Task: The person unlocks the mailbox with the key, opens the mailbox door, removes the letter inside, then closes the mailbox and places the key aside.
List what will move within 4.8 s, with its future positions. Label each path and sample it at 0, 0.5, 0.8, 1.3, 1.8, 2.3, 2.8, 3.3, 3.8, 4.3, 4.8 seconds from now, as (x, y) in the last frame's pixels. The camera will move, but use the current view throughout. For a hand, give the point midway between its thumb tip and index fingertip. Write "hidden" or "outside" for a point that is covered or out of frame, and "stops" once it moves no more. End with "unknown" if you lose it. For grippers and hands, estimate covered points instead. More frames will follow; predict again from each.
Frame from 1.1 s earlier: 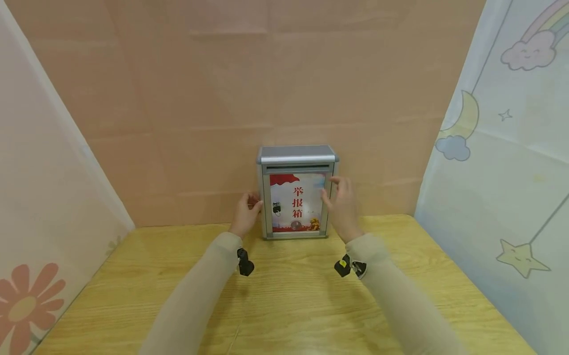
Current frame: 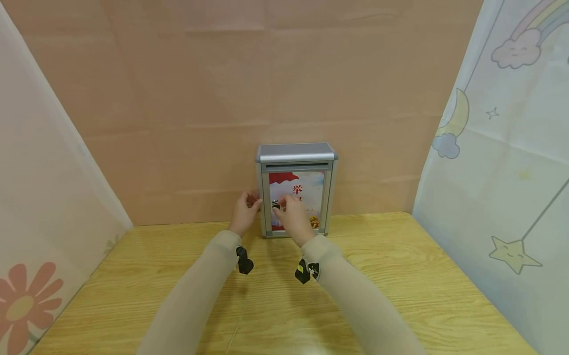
small black-headed key: (276, 206) (276, 206) (276, 205) (276, 205) (276, 206) (281, 215) (309, 235) (347, 238) hidden hidden hidden
silver-framed mailbox door: (296, 199) (296, 199) (296, 199) (296, 199) (296, 200) (300, 205) (314, 213) (335, 218) (345, 216) (346, 217) hidden
right hand: (279, 209) (277, 209) (277, 210) (276, 212) (278, 211) (285, 221) (317, 240) (356, 240) (368, 235) (369, 234) unknown

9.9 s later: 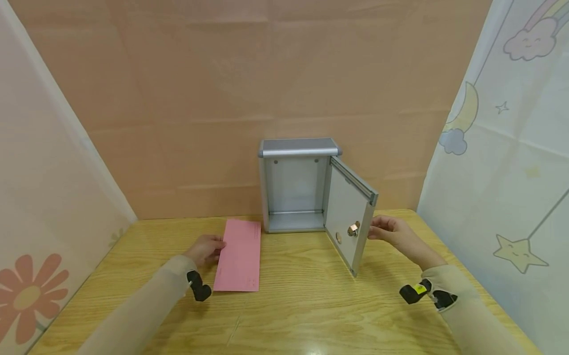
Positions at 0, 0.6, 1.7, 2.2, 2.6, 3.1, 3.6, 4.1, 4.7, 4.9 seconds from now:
small black-headed key: hidden hidden hidden hidden hidden hidden hidden (353, 233) (305, 227) hidden
silver-framed mailbox door: (349, 214) (348, 213) (347, 213) (348, 213) (348, 213) (347, 213) (346, 214) (340, 215) (311, 206) hidden
left hand: (227, 246) (229, 249) (226, 253) (226, 254) (231, 236) (261, 192) stops
right hand: (373, 232) (372, 230) (371, 230) (371, 230) (372, 230) (372, 230) (370, 231) (360, 235) (313, 230) unknown

